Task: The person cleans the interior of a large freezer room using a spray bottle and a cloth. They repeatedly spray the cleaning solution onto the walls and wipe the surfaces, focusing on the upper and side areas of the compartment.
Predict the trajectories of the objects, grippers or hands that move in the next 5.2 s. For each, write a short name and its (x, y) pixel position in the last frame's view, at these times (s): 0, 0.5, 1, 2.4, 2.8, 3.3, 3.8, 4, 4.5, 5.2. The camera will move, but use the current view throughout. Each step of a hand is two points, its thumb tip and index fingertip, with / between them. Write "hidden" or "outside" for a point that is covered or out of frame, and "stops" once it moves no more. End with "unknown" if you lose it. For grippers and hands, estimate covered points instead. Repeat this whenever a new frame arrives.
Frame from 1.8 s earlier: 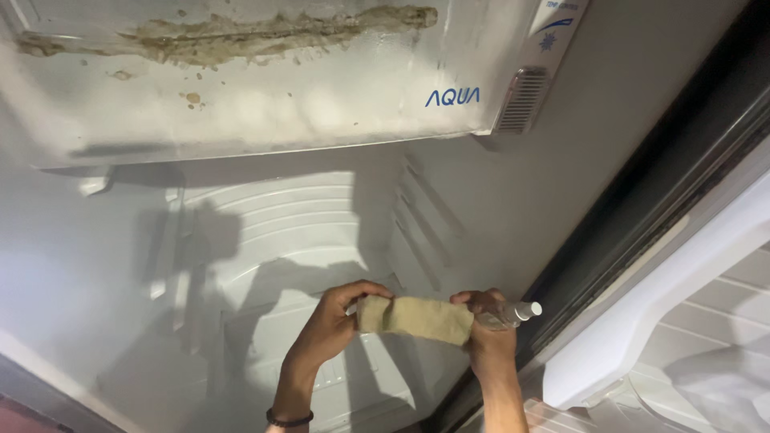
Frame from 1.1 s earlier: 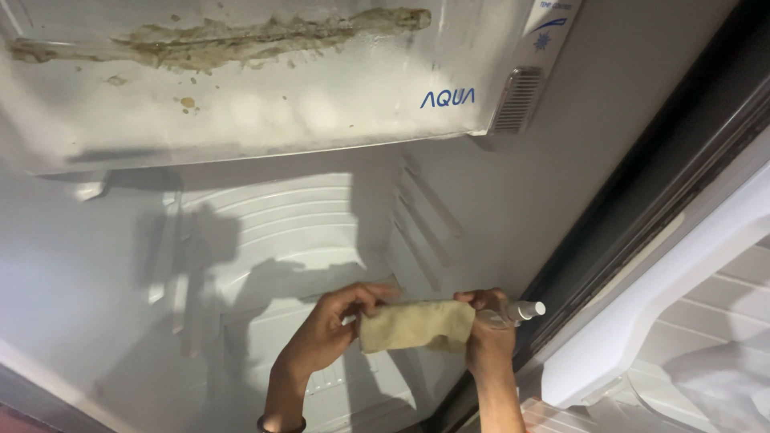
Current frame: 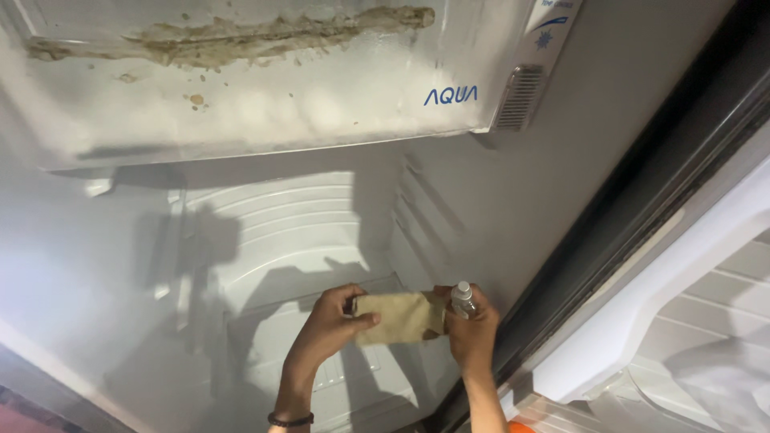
beige cleaning cloth: (401, 316) (403, 306) (410, 296) (404, 157) (421, 155) (443, 152) (494, 163) (487, 150) (590, 8) outside
small clear spray bottle: (463, 304) (455, 304) (436, 320) (473, 309) (469, 311) (474, 311) (519, 267) (522, 262) (563, 261) (655, 155)
left hand: (379, 319)/(369, 313) (379, 297)/(374, 286) (406, 314)/(405, 293) (398, 145)/(400, 150) (436, 124)/(427, 120) (456, 139)/(454, 129) (495, 167)/(501, 146) (490, 156)/(490, 134) (570, 48)/(585, 11) outside
right hand: (448, 301)/(440, 289) (440, 305)/(440, 291) (417, 308)/(418, 304) (450, 308)/(453, 304) (445, 310)/(447, 305) (449, 308)/(451, 306) (510, 269)/(494, 262) (507, 262)/(495, 259) (548, 257)/(531, 256) (639, 130)/(592, 151)

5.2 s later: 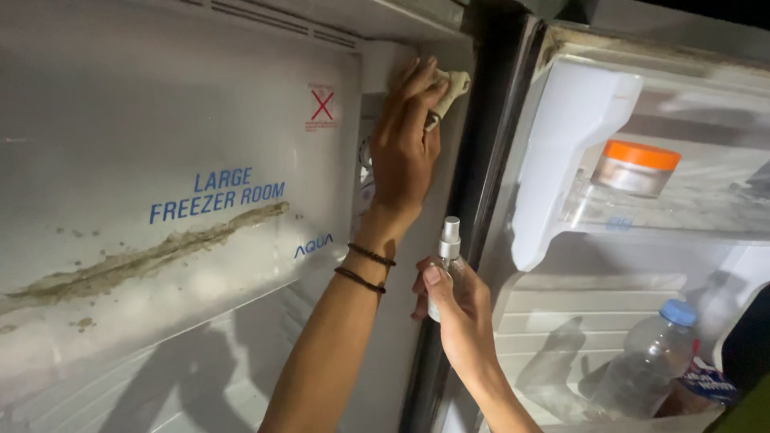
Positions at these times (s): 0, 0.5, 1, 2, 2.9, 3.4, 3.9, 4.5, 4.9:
beige cleaning cloth: (446, 93) (453, 69) (425, 151) (431, 124) (418, 284) (439, 226) (417, 326) (378, 105) (402, 121)
small clear spray bottle: (444, 274) (453, 252) (458, 269) (473, 301) (472, 338) (481, 344) (469, 348) (460, 339) (457, 344)
left hand: (438, 109)/(443, 87) (447, 90)/(452, 57) (413, 193)/(439, 134) (427, 174)/(429, 101) (430, 334)/(422, 275) (425, 259)/(440, 210) (406, 347)/(413, 312) (396, 151)/(407, 118) (395, 166)/(407, 133)
right hand: (432, 269)/(419, 275) (444, 239)/(423, 251) (451, 259)/(428, 265) (466, 294)/(442, 299) (469, 332)/(443, 339) (483, 331)/(460, 321) (468, 336)/(447, 336) (458, 329)/(430, 318) (455, 333)/(427, 324)

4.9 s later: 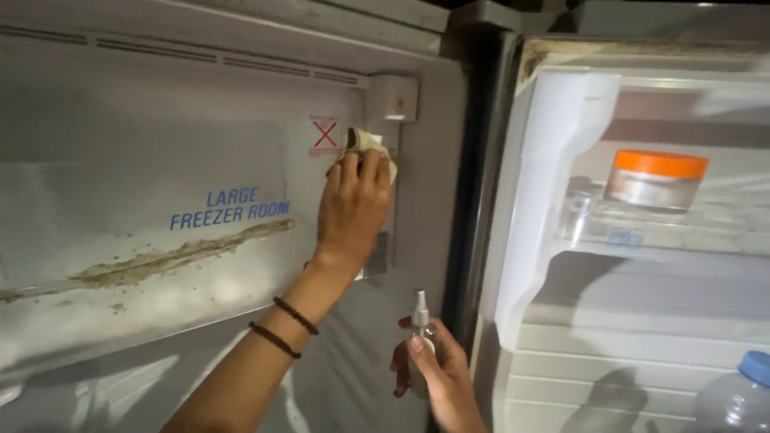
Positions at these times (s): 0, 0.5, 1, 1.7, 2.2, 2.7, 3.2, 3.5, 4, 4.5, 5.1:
beige cleaning cloth: (371, 147) (378, 137) (402, 131) (375, 150) (373, 140) (362, 194) (368, 221) (366, 211) (385, 210) (367, 259) (385, 219)
small clear spray bottle: (421, 346) (427, 354) (427, 359) (412, 362) (431, 326) (437, 333) (431, 345) (435, 349) (429, 353) (438, 374) (434, 378)
left hand: (368, 184)/(374, 156) (390, 173)/(394, 155) (380, 139)/(389, 116) (375, 182)/(378, 157) (375, 173)/(383, 152) (369, 234)/(382, 197) (382, 256)/(380, 234) (383, 238)/(387, 233) (388, 234)/(390, 216) (375, 295)/(385, 268) (387, 247)/(388, 238)
right hand: (414, 335)/(400, 327) (421, 345)/(404, 335) (421, 347)/(405, 338) (403, 354)/(389, 346) (424, 313)/(408, 308) (430, 315)/(412, 312) (425, 329)/(407, 323) (427, 334)/(409, 327) (423, 341)/(408, 335) (431, 357)/(415, 350) (425, 363)/(411, 357)

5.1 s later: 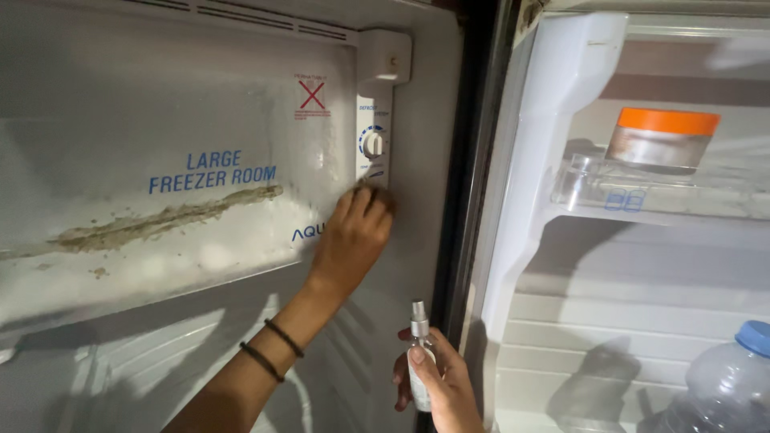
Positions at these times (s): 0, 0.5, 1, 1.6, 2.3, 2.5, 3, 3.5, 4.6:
beige cleaning cloth: (375, 192) (361, 262) (355, 184) (356, 281) (380, 279) (377, 281) (382, 282) (373, 265) (365, 274)
small clear spray bottle: (422, 361) (418, 365) (417, 362) (417, 363) (418, 363) (418, 364) (416, 364) (416, 364) (422, 390)
left hand: (376, 223)/(378, 213) (368, 303)/(374, 283) (376, 228)/(382, 206) (350, 287)/(352, 257) (370, 272)/(371, 250) (371, 270)/(374, 251) (371, 272)/(374, 250) (357, 260)/(357, 250) (354, 277)/(353, 266)
right hand: (413, 346)/(399, 338) (411, 351)/(395, 342) (409, 348)/(395, 340) (408, 351)/(396, 343) (410, 353)/(395, 344) (410, 352)/(397, 343) (408, 350)/(396, 344) (409, 352)/(396, 345) (415, 378)/(401, 369)

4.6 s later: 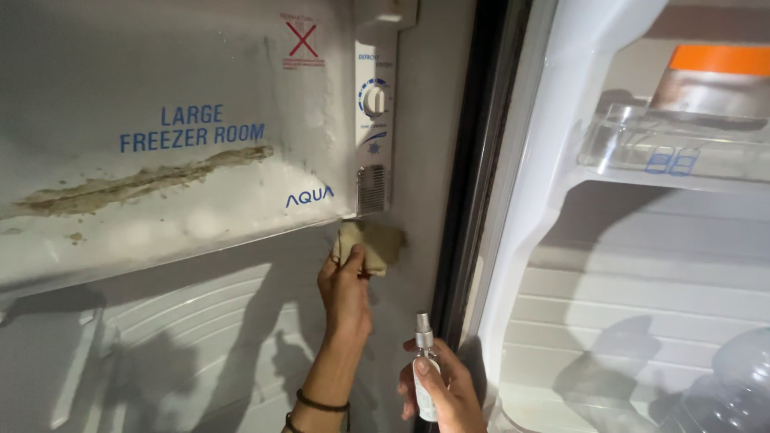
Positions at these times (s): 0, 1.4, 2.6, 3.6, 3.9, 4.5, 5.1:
beige cleaning cloth: (371, 245) (361, 234) (344, 250) (352, 272) (333, 254) (376, 308) (351, 275)
small clear spray bottle: (426, 372) (393, 371) (378, 317) (385, 338) (390, 342) (400, 351) (410, 359)
left hand: (357, 248)/(358, 237) (361, 242)/(362, 217) (340, 281)/(340, 244) (355, 289)/(351, 262) (333, 259)/(323, 238) (373, 330)/(375, 307) (348, 300)/(347, 271)
right hand: (419, 360)/(405, 348) (387, 359)/(375, 349) (369, 309)/(364, 307) (375, 329)/(374, 321) (377, 334)/(377, 323) (390, 344)/(395, 335) (402, 354)/(405, 339)

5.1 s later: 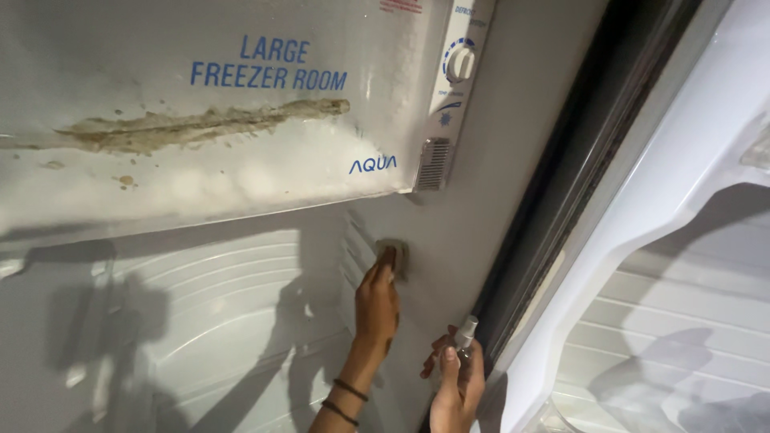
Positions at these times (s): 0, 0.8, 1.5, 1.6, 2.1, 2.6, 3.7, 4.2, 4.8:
beige cleaning cloth: (393, 256) (393, 280) (407, 275) (418, 298) (425, 226) (429, 340) (448, 304) (566, 26) (487, 212)
small clear spray bottle: (457, 351) (435, 336) (455, 348) (460, 351) (466, 358) (473, 362) (487, 365) (513, 366) (495, 375)
left hand: (388, 281)/(390, 251) (389, 304)/(400, 289) (414, 300)/(410, 268) (434, 337)/(421, 302) (424, 253)/(422, 219) (430, 354)/(450, 343) (457, 334)/(466, 316) (535, 76)/(566, 15) (472, 237)/(496, 208)
right hand: (452, 346)/(450, 329) (425, 335)/(427, 320) (448, 344)/(450, 326) (452, 344)/(454, 327) (470, 352)/(472, 329) (482, 356)/(485, 332) (492, 359)/(492, 332) (510, 367)/(505, 340) (501, 370)/(497, 339)

